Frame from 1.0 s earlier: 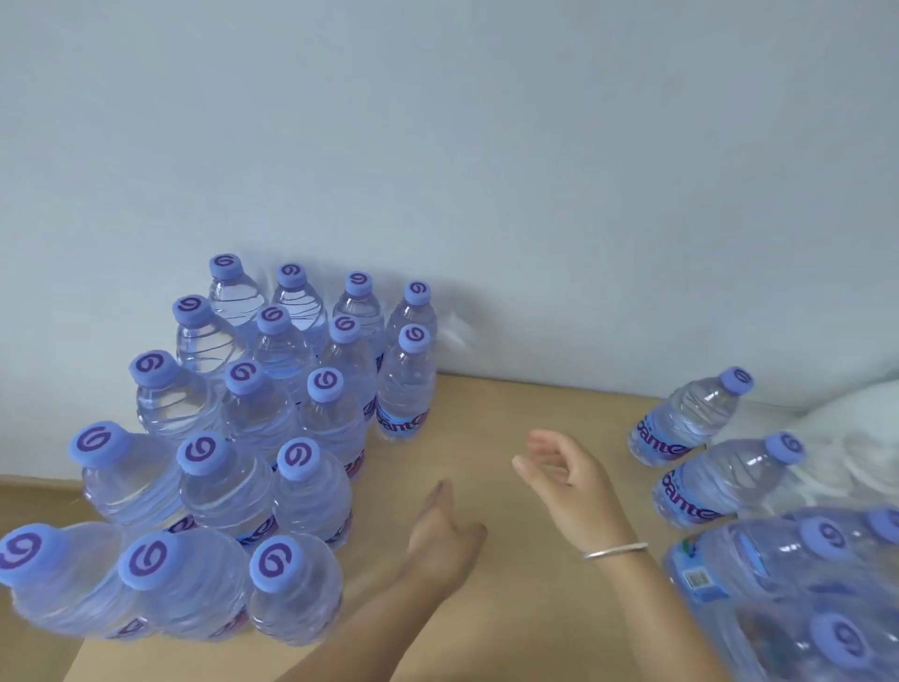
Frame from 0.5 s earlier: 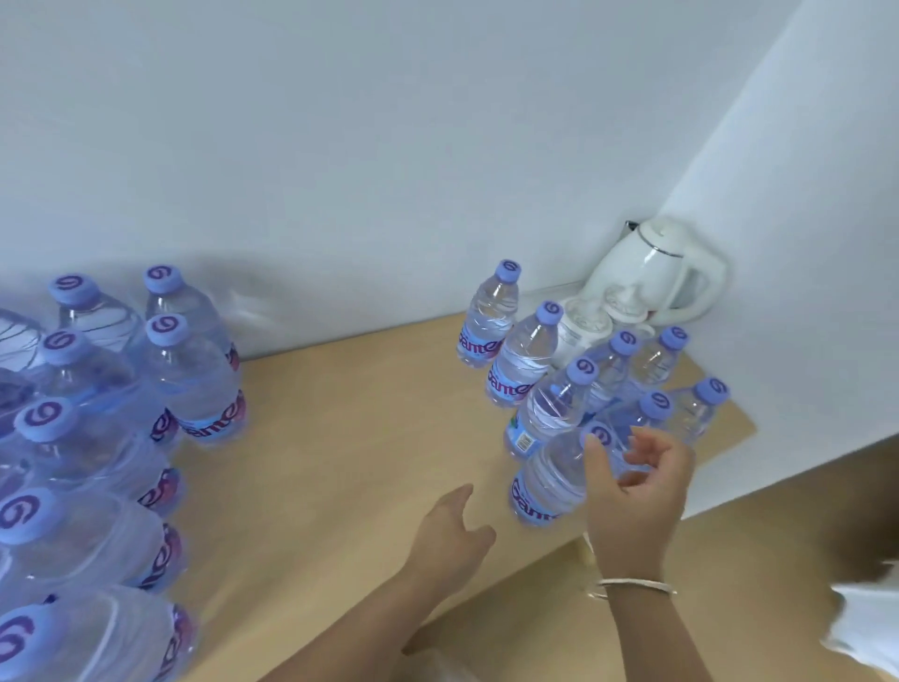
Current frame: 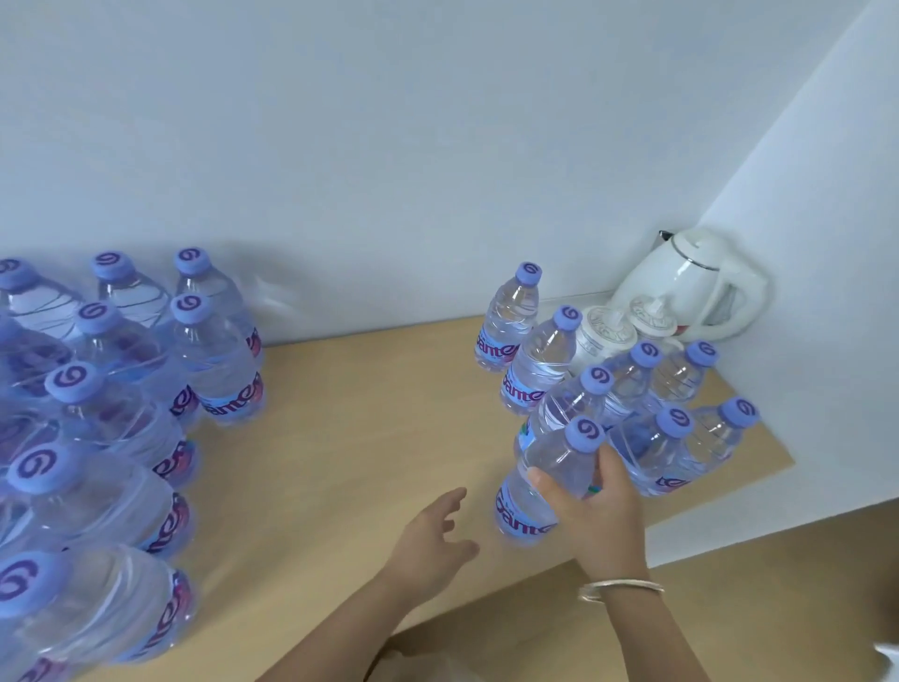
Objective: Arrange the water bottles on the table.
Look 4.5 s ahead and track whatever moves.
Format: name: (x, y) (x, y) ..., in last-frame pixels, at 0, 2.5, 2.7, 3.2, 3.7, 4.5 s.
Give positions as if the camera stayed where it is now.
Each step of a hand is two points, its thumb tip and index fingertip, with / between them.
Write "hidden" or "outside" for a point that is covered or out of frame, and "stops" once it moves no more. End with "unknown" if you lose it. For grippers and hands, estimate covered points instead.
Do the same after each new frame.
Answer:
water bottle with blue cap: (548, 481) (208, 416) stops
left hand: (477, 539)/(462, 481) (267, 469)/(250, 450) (279, 596)/(233, 620) (165, 642)/(159, 664) (207, 650)/(193, 670) (182, 652)/(191, 650)
right hand: (528, 468)/(557, 441) (178, 444)/(214, 361) (172, 503)/(157, 467) (76, 647)/(34, 563) (80, 648)/(87, 530) (67, 647)/(56, 549)

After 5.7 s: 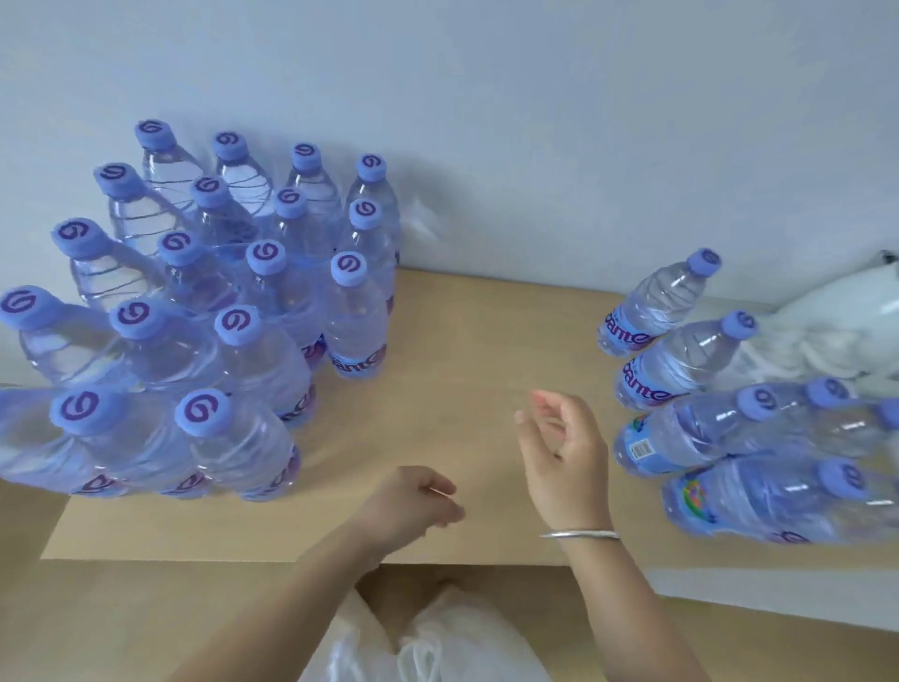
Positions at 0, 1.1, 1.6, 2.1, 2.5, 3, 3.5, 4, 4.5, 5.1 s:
water bottle with blue cap: (688, 430) (554, 411) (491, 406) (483, 410) (434, 417) (368, 378) (350, 378) (352, 379) (352, 371) (352, 371)
left hand: (465, 511)/(458, 493) (545, 519)/(511, 429) (509, 550)/(508, 500) (500, 556)/(501, 503) (455, 536)/(448, 469) (390, 471)/(371, 430) (387, 460)/(372, 442) (386, 462)/(376, 450) (593, 509)/(586, 479) (662, 548)/(647, 479)
right hand: (518, 414)/(524, 393) (582, 335)/(584, 341) (489, 320)/(497, 294) (482, 329)/(467, 299) (407, 375)/(408, 343) (335, 381)/(369, 345) (320, 394)/(345, 330) (335, 404)/(371, 318) (771, 469)/(781, 460) (761, 459)/(819, 472)

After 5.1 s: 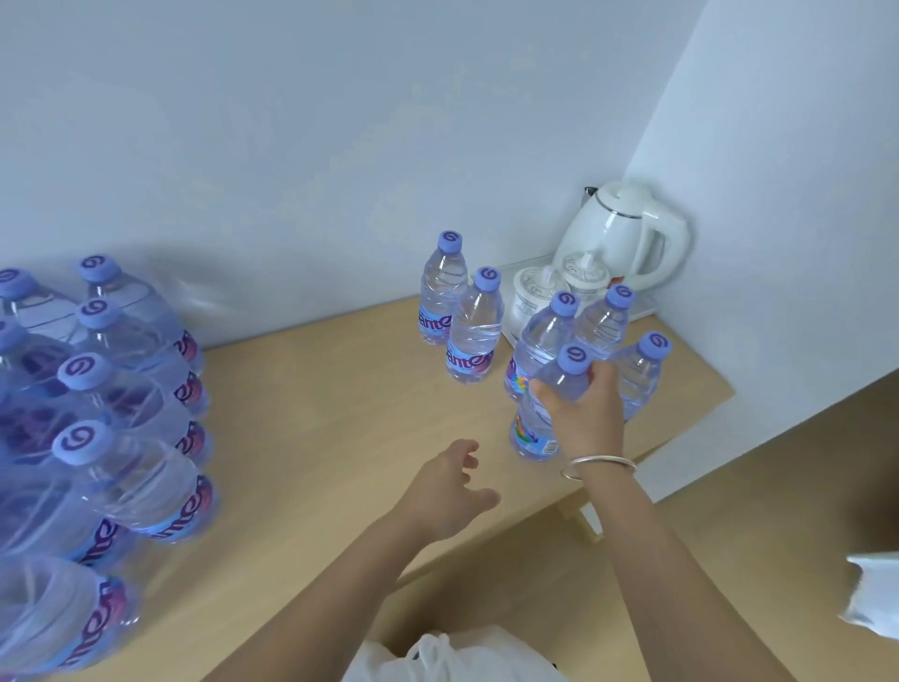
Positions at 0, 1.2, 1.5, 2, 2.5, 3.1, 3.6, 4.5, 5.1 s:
water bottle with blue cap: (548, 405) (215, 475) (183, 509) (120, 555) (106, 579) (138, 565) (129, 570) stops
water bottle with blue cap: (475, 326) (475, 326) (475, 326) (475, 326) (475, 326) (475, 326) (475, 326) (395, 368) (295, 392)
left hand: (498, 487)/(475, 436) (225, 607)/(279, 537) (237, 614)/(244, 560) (222, 627)/(163, 602) (217, 620)/(186, 590) (205, 619)/(187, 609) (321, 539)/(310, 516) (389, 459)/(346, 411) (308, 507)/(325, 461)
right hand: (533, 377)/(573, 366) (189, 399)/(197, 404) (124, 479)/(144, 446) (95, 589)/(91, 514) (103, 614)/(64, 541) (101, 629)/(76, 506) (404, 372)/(427, 333) (371, 356)/(392, 333) (261, 343)/(263, 314)

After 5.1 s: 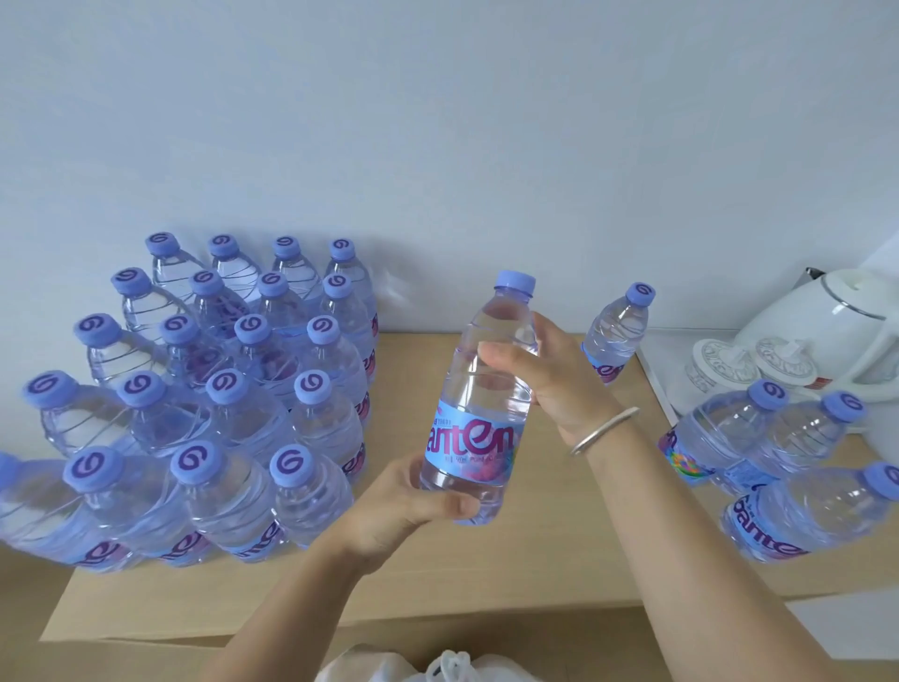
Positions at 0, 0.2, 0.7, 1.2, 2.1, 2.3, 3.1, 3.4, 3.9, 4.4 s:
water bottle with blue cap: (483, 401) (467, 393) (447, 350) (410, 300) (397, 288) (401, 280) stops
water bottle with blue cap: (615, 333) (615, 333) (615, 333) (615, 333) (615, 333) (615, 333) (564, 343) (506, 322) (447, 344) (418, 352)
left hand: (479, 512)/(488, 473) (468, 503)/(475, 463) (471, 428)/(443, 405) (436, 374)/(400, 352) (445, 357)/(410, 345) (482, 386)/(443, 366) (520, 401)/(503, 374) (520, 403)/(505, 381) (476, 420)/(449, 403) (439, 412)/(421, 388)
right hand: (479, 351)/(476, 324) (459, 343)/(457, 325) (431, 325)/(442, 314) (393, 304)/(405, 278) (393, 305)/(413, 273) (504, 305)/(512, 297) (566, 322)/(580, 330) (511, 285)/(531, 303) (436, 331)/(447, 306) (403, 351)/(427, 318)

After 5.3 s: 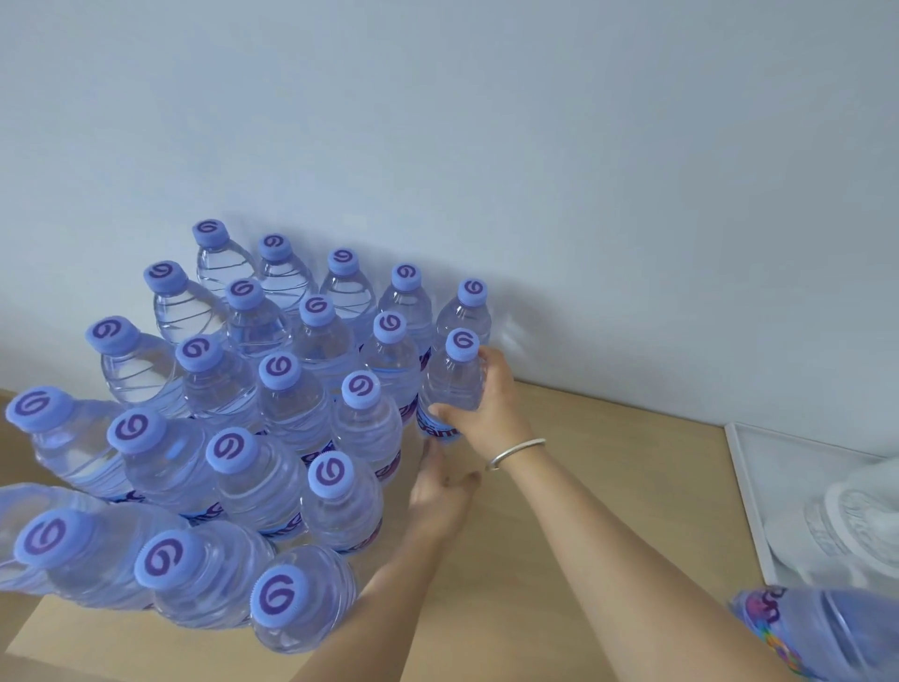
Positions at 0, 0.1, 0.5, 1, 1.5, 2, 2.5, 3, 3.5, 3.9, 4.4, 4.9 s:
water bottle with blue cap: (822, 630) (822, 630) (822, 630) (822, 630) (750, 593) (588, 484) (500, 464) (436, 450) (437, 444) (438, 448) (442, 440) (442, 440)
left hand: (475, 473)/(440, 422) (477, 471)/(441, 421) (465, 487)/(446, 443) (603, 591)/(588, 534) (615, 625)/(609, 546) (591, 634)/(553, 560) (524, 582)/(487, 523) (445, 534)/(427, 488) (448, 529)/(437, 472) (434, 540)/(430, 502) (609, 616)/(608, 565) (669, 676)/(678, 637)
right hand: (429, 408)/(463, 353) (429, 407)/(463, 353) (470, 397)/(522, 343) (883, 637)/outside (776, 579)/(820, 580) (592, 479)/(621, 426) (474, 468)/(518, 410) (407, 457)/(451, 414) (409, 462)/(447, 402) (413, 468)/(463, 398) (795, 616)/(831, 609) outside

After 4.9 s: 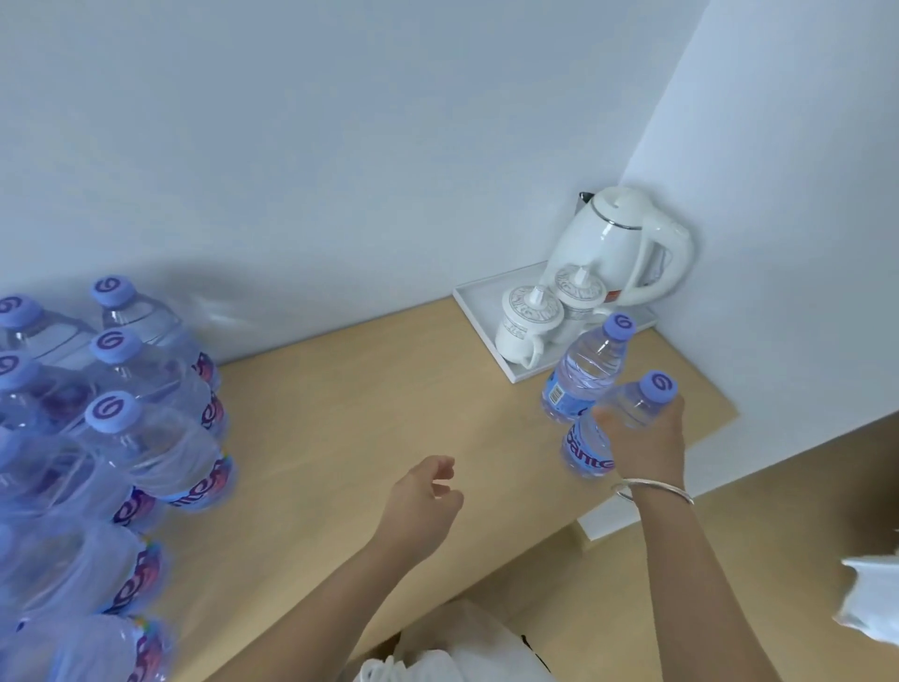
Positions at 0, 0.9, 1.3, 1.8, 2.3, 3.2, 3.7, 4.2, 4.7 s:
water bottle with blue cap: (618, 423) (341, 444) (221, 503) (153, 545) (158, 530) (174, 522) stops
water bottle with blue cap: (586, 368) (586, 368) (586, 368) (586, 368) (586, 368) (586, 368) (586, 368) (567, 367) (496, 405)
left hand: (453, 486)/(454, 456) (367, 555)/(357, 505) (281, 608)/(285, 561) (250, 591)/(212, 563) (228, 604)/(201, 549) (232, 598)/(197, 542) (335, 574)/(308, 539) (551, 461)/(525, 429) (548, 478)/(471, 419)
right hand: (593, 408)/(631, 391) (328, 406)/(351, 367) (185, 469)/(224, 416) (119, 575)/(113, 513) (145, 567)/(109, 494) (167, 558)/(130, 482) (337, 477)/(345, 420) (567, 363)/(598, 331) (504, 397)/(524, 365)

